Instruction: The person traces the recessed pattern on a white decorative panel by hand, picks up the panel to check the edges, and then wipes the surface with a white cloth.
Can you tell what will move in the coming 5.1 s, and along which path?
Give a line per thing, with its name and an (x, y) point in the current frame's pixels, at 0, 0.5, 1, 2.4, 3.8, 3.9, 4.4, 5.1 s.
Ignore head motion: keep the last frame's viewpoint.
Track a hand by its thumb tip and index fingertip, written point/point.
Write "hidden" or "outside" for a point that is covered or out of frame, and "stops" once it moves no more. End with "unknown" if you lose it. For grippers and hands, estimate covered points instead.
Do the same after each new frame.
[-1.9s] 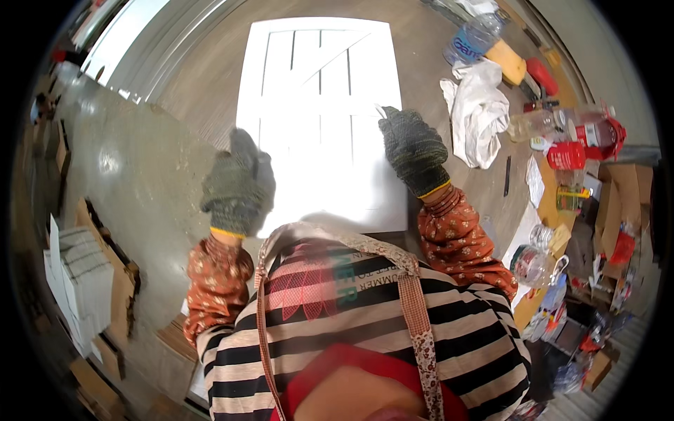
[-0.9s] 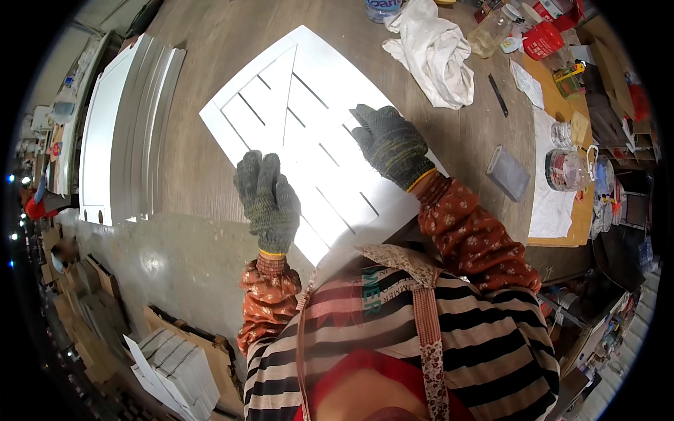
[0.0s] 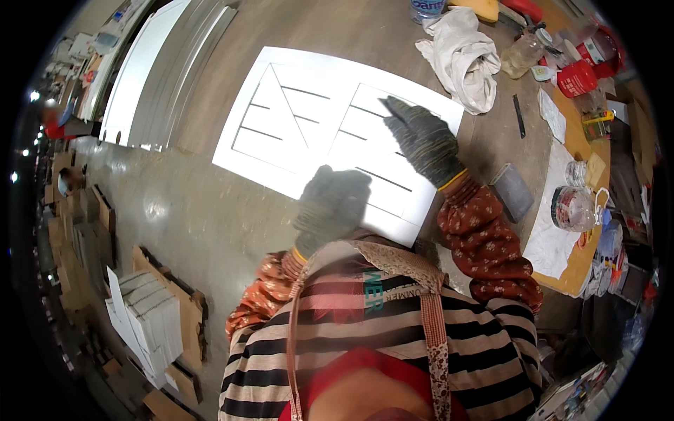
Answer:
white grooved decorative panel: (333, 137) (338, 132) (337, 134) (340, 134) (342, 135) (344, 134) stops
small gray sandpaper piece: (383, 101) (360, 96) (361, 91) (369, 96) (374, 90) (382, 94) (458, 150) (460, 160)
left hand: (365, 199)/(363, 181) (336, 76)/(342, 57) (342, 80)/(347, 61) (344, 79)/(348, 61) (344, 79)/(349, 61) (345, 78)/(350, 62) (345, 101)/(346, 96) (321, 114)/(315, 94)
right hand: (391, 124)/(386, 104) (356, 113)/(364, 104) (354, 107)/(364, 107) (362, 110)/(373, 105) (363, 102)/(374, 96) (371, 106)/(387, 99) (451, 163)/(466, 152) (450, 174)/(465, 158)

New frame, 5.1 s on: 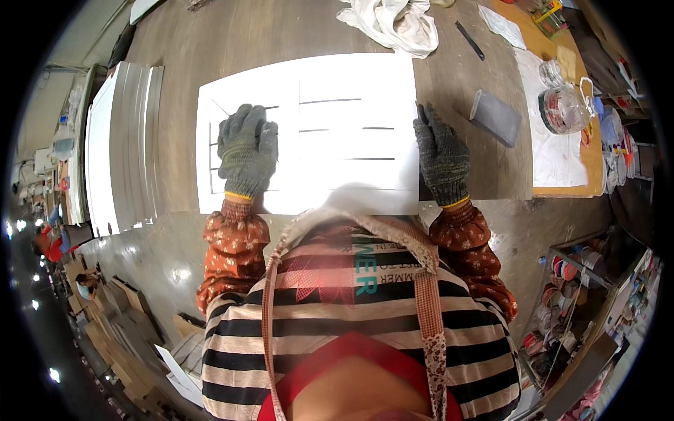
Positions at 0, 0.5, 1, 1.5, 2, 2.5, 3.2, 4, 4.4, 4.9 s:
white grooved decorative panel: (299, 132) (293, 132) (288, 141) (289, 140) (285, 142) (284, 142) (278, 132) (282, 126) stops
small gray sandpaper piece: (420, 111) (398, 89) (379, 74) (368, 69) (339, 101) (320, 128) (359, 105) (364, 81) (355, 82) (355, 81)
left hand: (270, 126)/(257, 110) (252, 168)/(237, 155) (278, 218)/(269, 201) (281, 215)/(271, 197) (277, 214)/(263, 197) (279, 215)/(259, 198) (281, 202)/(273, 185) (296, 143)/(279, 118) stops
right hand: (417, 127)/(424, 106) (395, 105)/(397, 84) (378, 82)/(389, 70) (378, 81)/(380, 75) (343, 117)/(344, 113) (321, 141)/(330, 139) (366, 126)/(368, 116) (367, 98)/(368, 89) (364, 100)/(365, 88) (360, 99)/(364, 83)

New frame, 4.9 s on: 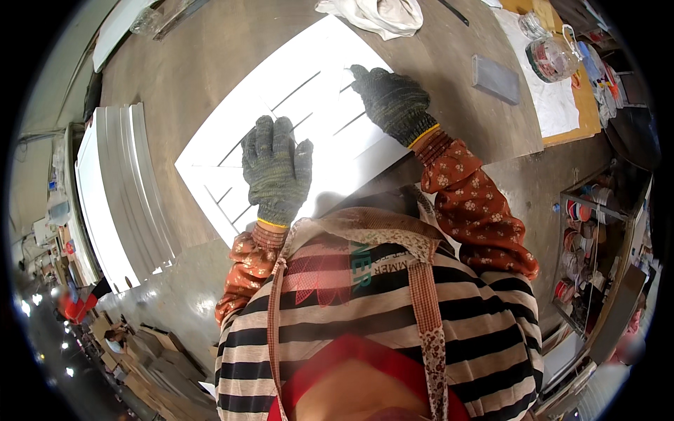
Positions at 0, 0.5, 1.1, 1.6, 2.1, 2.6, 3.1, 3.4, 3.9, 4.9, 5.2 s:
white grooved decorative panel: (290, 128) (293, 125) (292, 133) (300, 130) (317, 121) (332, 119) (335, 119) stops
small gray sandpaper piece: (351, 69) (364, 68) (362, 76) (364, 71) (386, 60) (398, 56) (401, 59) (400, 59) (402, 60) (405, 56) (407, 66)
left hand: (307, 145)/(284, 121) (298, 132)/(281, 115) (289, 69)/(268, 52) (298, 67)/(276, 49) (318, 57)/(294, 42) (331, 55)/(307, 37) stops
right hand: (360, 87)/(360, 70) (365, 83)/(367, 61) (357, 95)/(370, 88) (364, 91)/(373, 82) (381, 82)/(389, 82) (388, 88)/(393, 90) (391, 93)/(394, 90) (391, 96)/(392, 91) (386, 90)/(395, 81) (389, 87)/(405, 72) (391, 93)/(400, 90)

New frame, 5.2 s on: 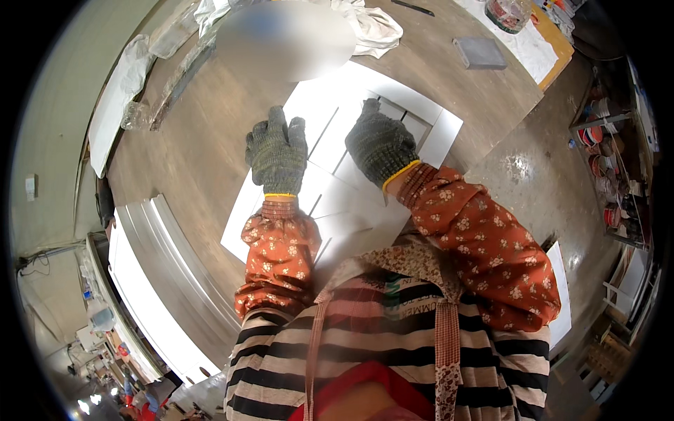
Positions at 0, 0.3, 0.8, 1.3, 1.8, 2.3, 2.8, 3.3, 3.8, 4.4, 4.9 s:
right hand: (364, 134)/(371, 127) (371, 119)/(374, 107) (369, 121)/(371, 105) (371, 124)/(375, 115) (368, 115)/(370, 106) (370, 116)/(375, 99) (368, 117)/(375, 104) (367, 118)/(378, 101) (365, 117)/(374, 105) (373, 120)/(379, 109) (369, 116)/(373, 99)

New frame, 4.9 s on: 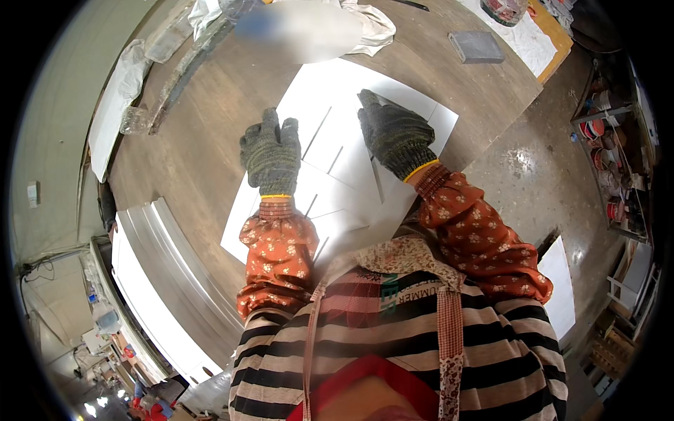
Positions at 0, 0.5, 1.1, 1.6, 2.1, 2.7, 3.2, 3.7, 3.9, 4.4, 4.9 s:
right hand: (363, 114)/(367, 97) (357, 115)/(364, 96) (358, 111)/(367, 96) (356, 110)/(367, 99) (374, 113)/(383, 87) (373, 104)/(374, 99) (375, 109)/(374, 109) (374, 108)/(368, 104) (377, 103)/(371, 97) (374, 118)/(365, 103) (369, 114)/(368, 106)

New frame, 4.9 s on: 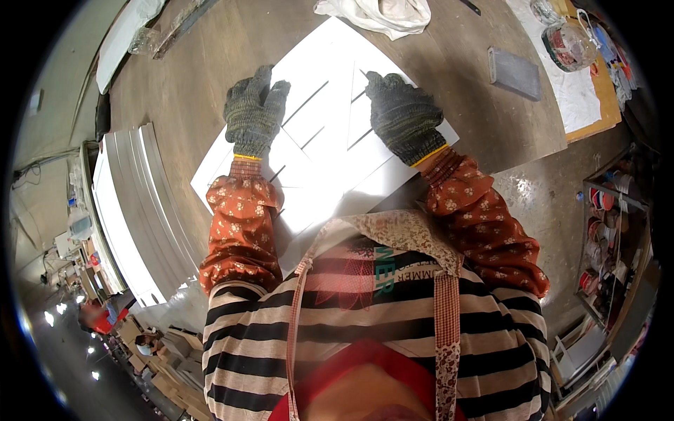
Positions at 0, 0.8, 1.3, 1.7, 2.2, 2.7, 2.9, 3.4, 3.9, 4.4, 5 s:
white grooved decorative panel: (301, 149) (301, 147) (301, 146) (302, 146) (304, 146) (307, 144) (308, 147) (291, 155) (281, 155) (271, 142) (269, 147)
small gray sandpaper piece: (364, 74) (366, 74) (362, 77) (364, 77) (364, 78) (389, 60) (385, 59) (328, 107) (311, 101) (326, 96) (335, 134)
left hand: (286, 86)/(266, 72) (285, 85)/(266, 71) (287, 85)/(267, 71) (287, 84)/(267, 70) (289, 84)/(269, 68) (341, 97)/(335, 68) (336, 143)/(346, 118) (328, 214)/(302, 212) (309, 223)/(281, 240) (363, 180)/(346, 183) (358, 236)/(344, 230)
right hand: (373, 96)/(376, 87) (370, 95)/(380, 94) (371, 98)/(374, 92) (376, 98)/(376, 90) (374, 99)/(378, 96) (409, 81)/(397, 71) (414, 73)/(398, 66) (360, 108)/(331, 102) (336, 106)/(317, 97) (343, 102)/(333, 102) (349, 142)/(320, 133)

